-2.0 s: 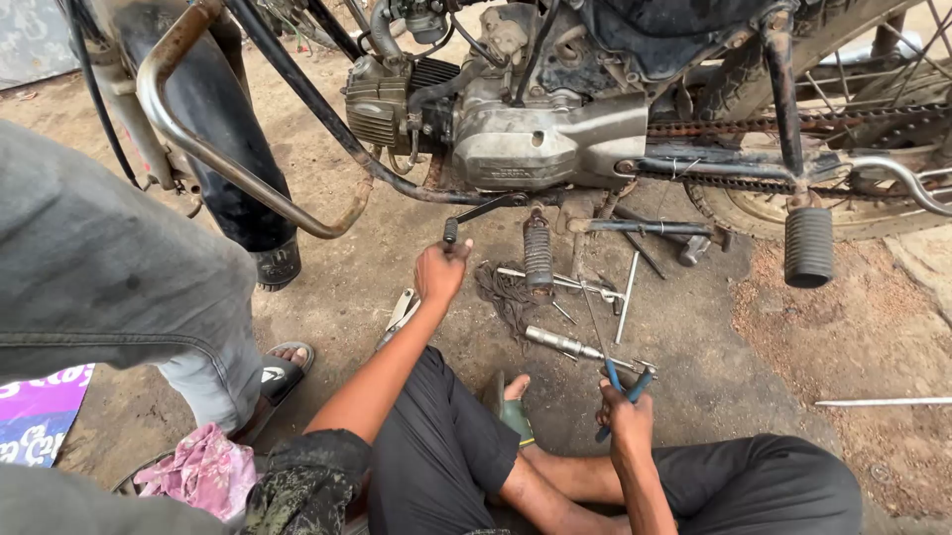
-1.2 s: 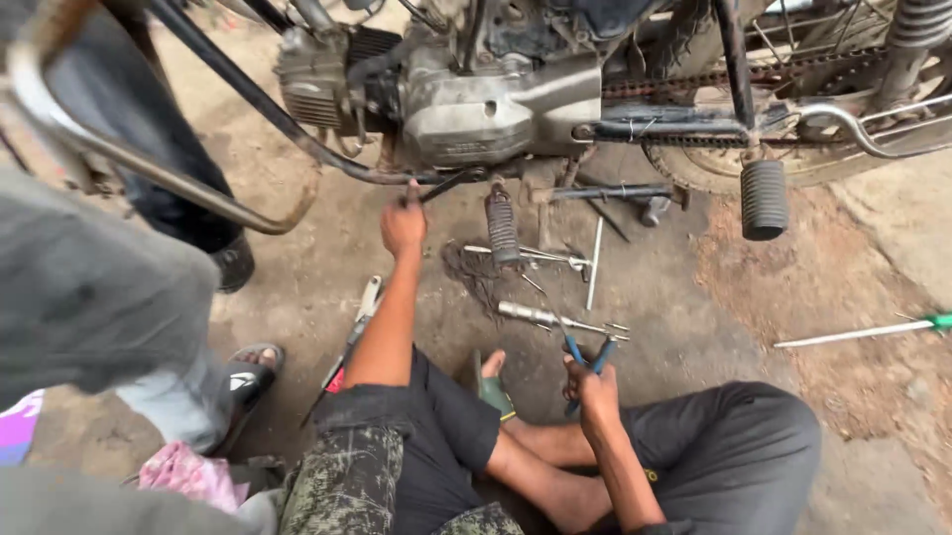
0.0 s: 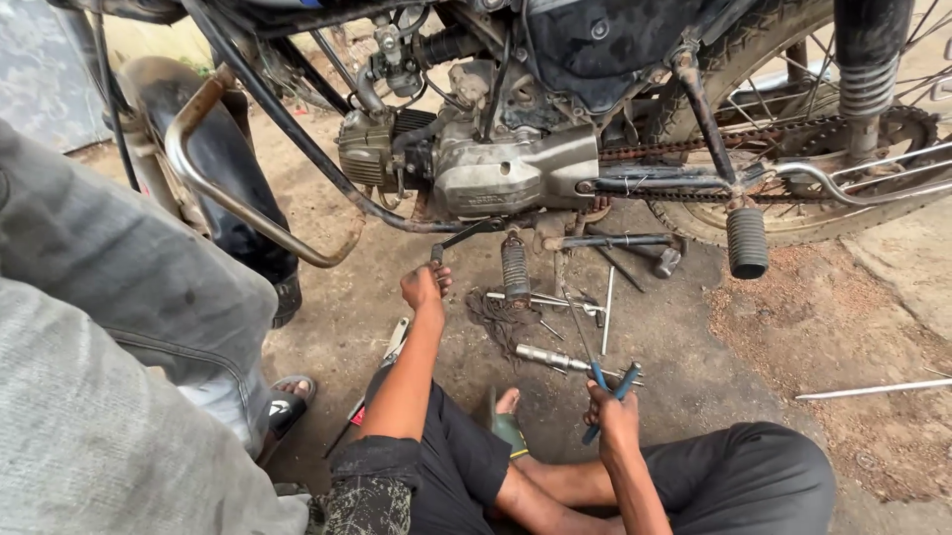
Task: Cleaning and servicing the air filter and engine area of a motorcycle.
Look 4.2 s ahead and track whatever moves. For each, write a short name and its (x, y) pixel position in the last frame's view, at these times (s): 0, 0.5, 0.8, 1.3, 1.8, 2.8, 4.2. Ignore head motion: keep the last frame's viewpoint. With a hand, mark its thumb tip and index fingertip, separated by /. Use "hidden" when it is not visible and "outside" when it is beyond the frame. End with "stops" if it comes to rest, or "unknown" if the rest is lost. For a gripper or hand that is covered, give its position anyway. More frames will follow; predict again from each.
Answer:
blue-handled T socket wrench: (593, 364) (593, 367) (592, 355) (600, 346) (595, 342) (591, 346) (571, 337)
left hand: (433, 264)/(439, 263) (440, 264)/(448, 254) (439, 253)/(444, 258) (440, 253)/(440, 257) (437, 252)/(442, 259) (455, 268)/(441, 263) (540, 264)/(507, 237)
right hand: (591, 384)/(589, 383) (593, 387)/(589, 384) (587, 386)/(593, 375) (592, 383)/(603, 365) (587, 380)/(598, 359) (585, 383)/(593, 361) (569, 375)/(575, 354)

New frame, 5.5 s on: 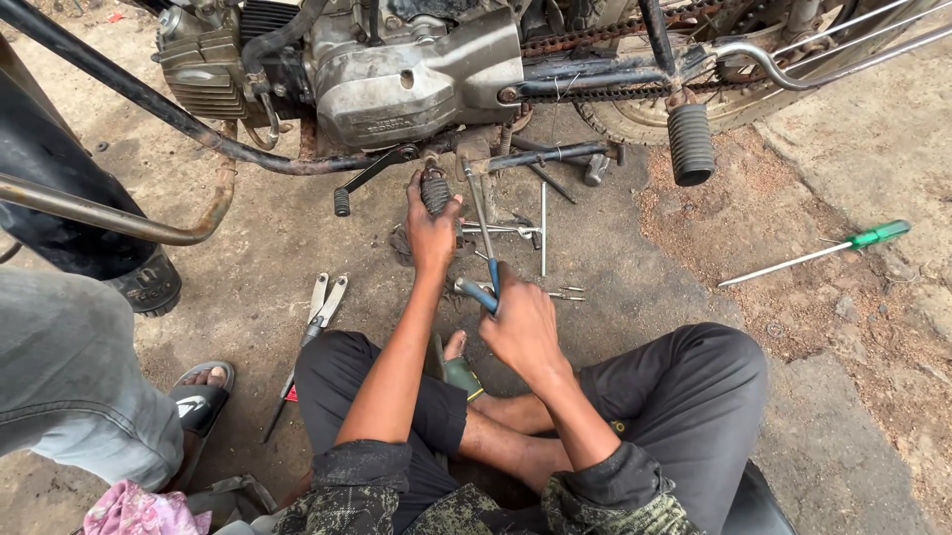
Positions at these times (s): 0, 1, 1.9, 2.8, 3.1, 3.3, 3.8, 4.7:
blue-handled T socket wrench: (489, 253) (538, 255) (494, 308) (536, 315) (544, 310) (562, 304) (527, 327) (530, 318)
left hand: (459, 199)/(420, 170) (463, 198)/(424, 169) (440, 195)/(424, 188) (442, 211)/(446, 223) (440, 211)/(444, 224) (426, 223)/(450, 240) (505, 247)/(518, 236) (513, 261)/(505, 229)
right hand: (496, 308)/(500, 286) (514, 319)/(527, 272) (501, 348)/(514, 337) (553, 327)/(554, 340) (560, 328)/(561, 341) (574, 324)/(571, 331) (513, 386)/(520, 359) (519, 366)/(520, 344)

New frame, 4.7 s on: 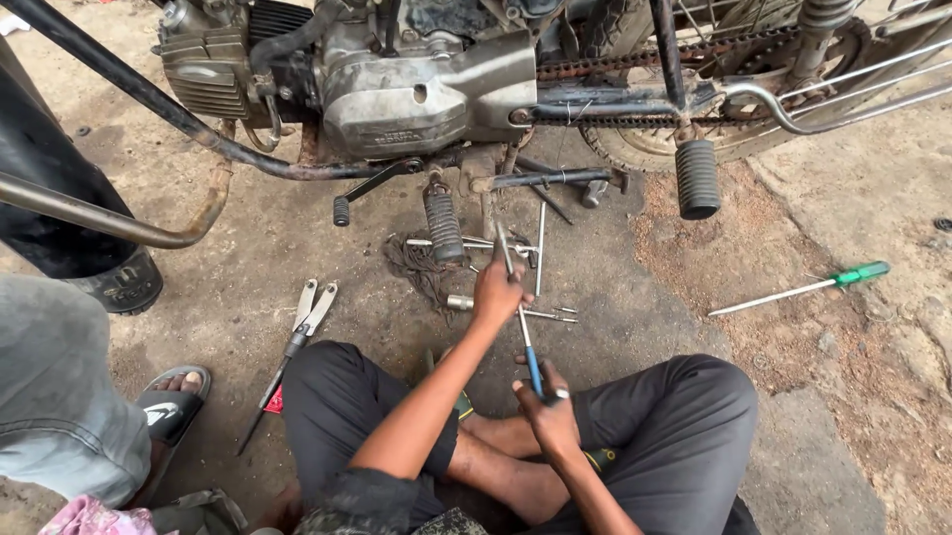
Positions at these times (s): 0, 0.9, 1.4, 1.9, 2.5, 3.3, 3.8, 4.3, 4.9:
blue-handled T socket wrench: (525, 333) (503, 313) (507, 299) (474, 340) stops
silver T socket wrench: (492, 245) (492, 245) (492, 245) (492, 245) (496, 237) (528, 419) (593, 521) (679, 478) (747, 59)
left hand: (514, 275)/(508, 243) (483, 293)/(479, 280) (496, 250)/(474, 234) (451, 278)/(444, 257) (471, 300)/(466, 286) (470, 313)/(469, 313) (497, 290)/(499, 277) (558, 188)/(530, 148) (650, 12)/outside
right hand: (517, 384)/(519, 361) (496, 360)/(504, 342) (506, 342)/(509, 297) (538, 262)/(533, 257) (526, 257)/(529, 261) (525, 367)/(522, 373) (570, 473)/(552, 442) (617, 390)/(598, 360) (739, 193)/(710, 168)

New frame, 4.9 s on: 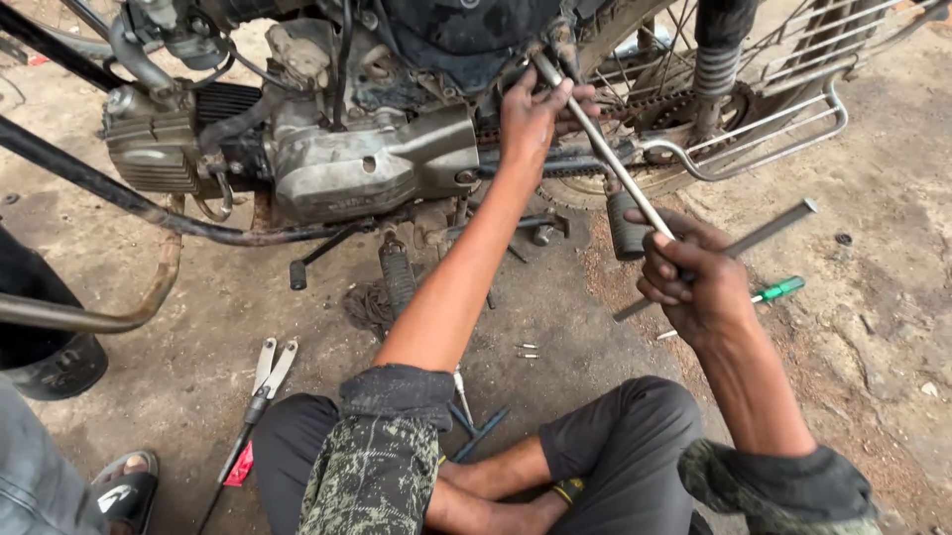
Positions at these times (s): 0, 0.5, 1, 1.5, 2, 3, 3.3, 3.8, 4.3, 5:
silver T socket wrench: (629, 183) (600, 176) (585, 159) (557, 121) (574, 141) (596, 140) (633, 135) (654, 166) (611, 158) (645, 153)
left hand: (570, 80)/(560, 56) (565, 100)/(534, 57) (772, 265)/(746, 235) (739, 219)/(740, 212) (643, 237)/(640, 250) (740, 207)/(698, 212) (645, 246)/(643, 272) (692, 262)/(689, 249) (620, 264)/(632, 256) (747, 222)/(724, 181)
right hand: (660, 240)/(634, 217) (635, 228)/(600, 207) (634, 228)/(617, 228) (576, 199)/(569, 218) (649, 291)/(673, 274) (611, 216)/(604, 197) (630, 259)/(647, 251) (752, 224)/(750, 209) (754, 206)/(752, 209) (736, 208)/(763, 174)

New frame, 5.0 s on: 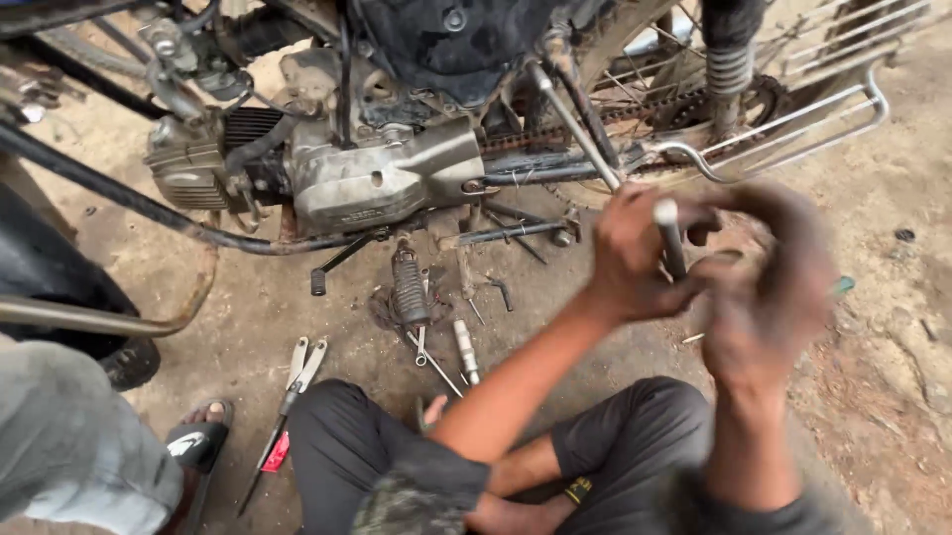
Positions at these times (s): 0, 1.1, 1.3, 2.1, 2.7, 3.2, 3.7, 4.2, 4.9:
silver T socket wrench: (613, 181) (752, 90) (723, 189) (626, 191) (591, 189) (630, 164) (647, 170) (598, 193) (590, 157)
left hand: (725, 254)/(710, 206) (593, 285)/(575, 299) (590, 243)/(601, 252) (575, 109)/(585, 95) (640, 251)/(681, 240) (585, 149)/(597, 132) (641, 275)/(662, 182) (778, 195)/(735, 175) (582, 305)/(589, 205)
right hand: (710, 240)/(741, 204) (740, 84)/(774, 127) (807, 133)/(799, 187) (640, 226)/(644, 199) (623, 277)/(625, 257) (656, 165)/(650, 163) (653, 267)/(681, 193) (620, 238)/(623, 216) (588, 209)/(609, 134)

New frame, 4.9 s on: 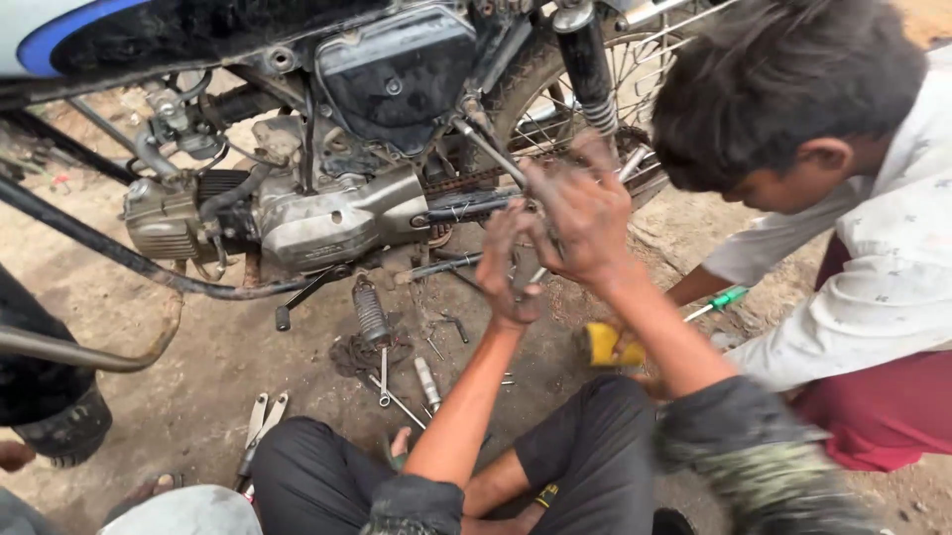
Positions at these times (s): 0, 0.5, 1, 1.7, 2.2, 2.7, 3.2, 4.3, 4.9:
silver T socket wrench: (519, 175) (522, 187) (534, 184) (544, 176) (545, 168) (538, 173) (534, 173) (547, 220) (537, 170)
left hand: (527, 286)/(524, 214) (543, 282)/(495, 202) (594, 228)/(607, 203) (604, 188)/(627, 205) (562, 193)/(606, 178) (597, 199)/(625, 194) (605, 203)/(608, 194) (539, 256)/(523, 204) (617, 181)/(628, 196)
right hand: (524, 216)/(531, 160) (566, 216)/(564, 205) (578, 227)/(574, 223) (581, 240)/(578, 235) (581, 231)/(553, 192) (598, 260)/(583, 244) (575, 255)/(558, 242) (549, 251)/(549, 235) (564, 238)/(582, 203)

